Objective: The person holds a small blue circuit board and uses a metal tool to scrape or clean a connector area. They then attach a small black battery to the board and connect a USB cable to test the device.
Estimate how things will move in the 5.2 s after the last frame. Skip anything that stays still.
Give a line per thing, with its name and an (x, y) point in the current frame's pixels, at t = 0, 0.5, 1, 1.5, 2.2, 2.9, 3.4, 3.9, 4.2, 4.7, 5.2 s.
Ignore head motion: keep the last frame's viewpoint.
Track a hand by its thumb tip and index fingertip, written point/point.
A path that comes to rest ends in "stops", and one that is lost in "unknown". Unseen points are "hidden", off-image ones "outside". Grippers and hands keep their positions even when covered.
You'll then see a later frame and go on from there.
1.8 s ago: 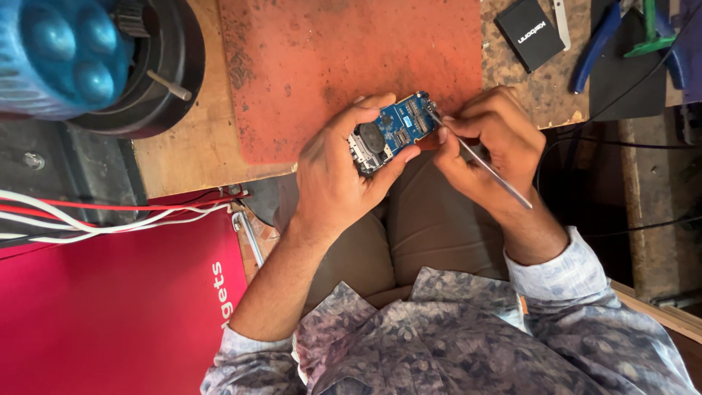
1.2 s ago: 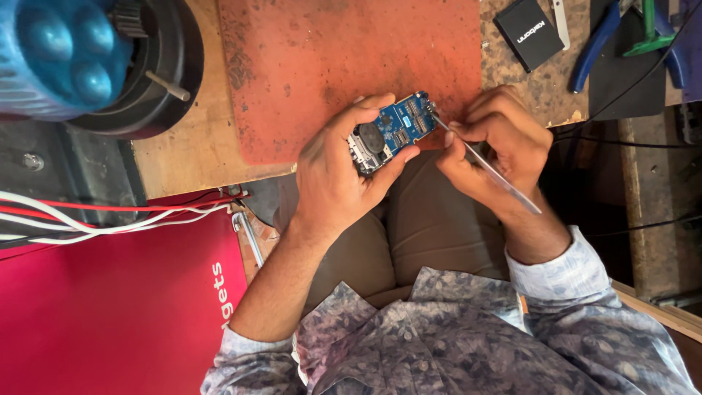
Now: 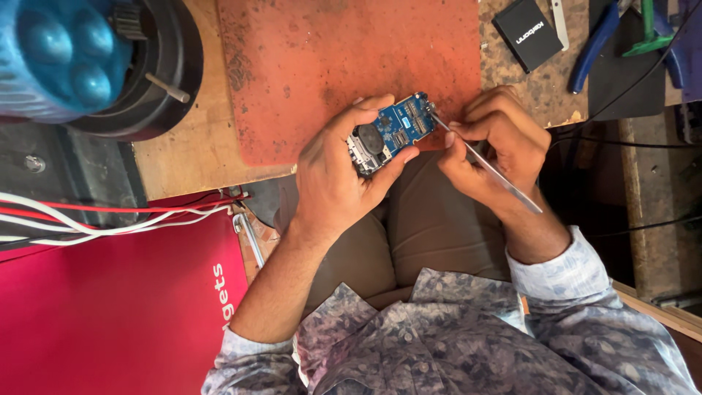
metal tweezers: (487, 163) (482, 166) (473, 160) (477, 160) (477, 166) (472, 161) (476, 161) (482, 164) stops

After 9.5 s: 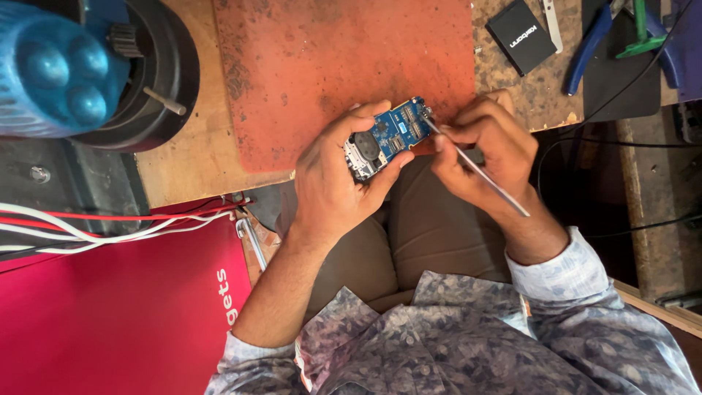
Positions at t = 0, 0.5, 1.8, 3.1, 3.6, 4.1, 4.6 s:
small blue circuit board: (387, 135) (389, 135) (387, 135) (395, 148) (415, 156) (416, 155) (404, 150)
metal tweezers: (477, 168) (478, 168) (482, 169) (483, 171) (491, 174) (490, 172) (486, 170)
left hand: (409, 154)/(364, 120) (409, 153)/(364, 121) (409, 153)/(364, 119) (422, 177)/(376, 138) (434, 177)/(411, 142) (430, 176)/(409, 140) (427, 172)/(391, 129)
right hand: (438, 132)/(455, 134) (440, 131)/(459, 135) (442, 134)/(462, 136) (444, 135)/(462, 138) (452, 134)/(468, 140) (452, 133)/(470, 140) (448, 130)/(465, 138)

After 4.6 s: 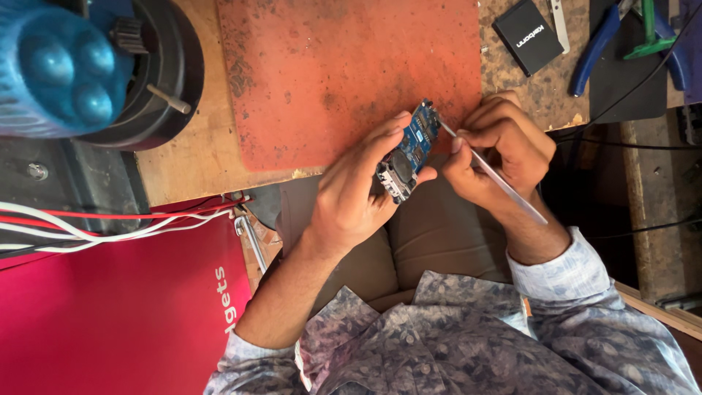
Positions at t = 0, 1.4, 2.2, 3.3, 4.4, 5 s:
small blue circuit board: (410, 150) (403, 145) (407, 149) (428, 162) (426, 157) (432, 162)
metal tweezers: (493, 171) (489, 168) (493, 171) (501, 151) (502, 163) (493, 172)
left hand: (433, 173)/(398, 129) (424, 166)/(387, 125) (428, 170)/(395, 132) (444, 180)/(433, 162) (446, 177)/(421, 144) (423, 179)/(437, 160)
right hand: (454, 131)/(472, 138) (454, 128)/(473, 133) (451, 131)/(472, 139) (480, 110)/(491, 104) (465, 135)/(491, 122) (461, 144)/(490, 126)

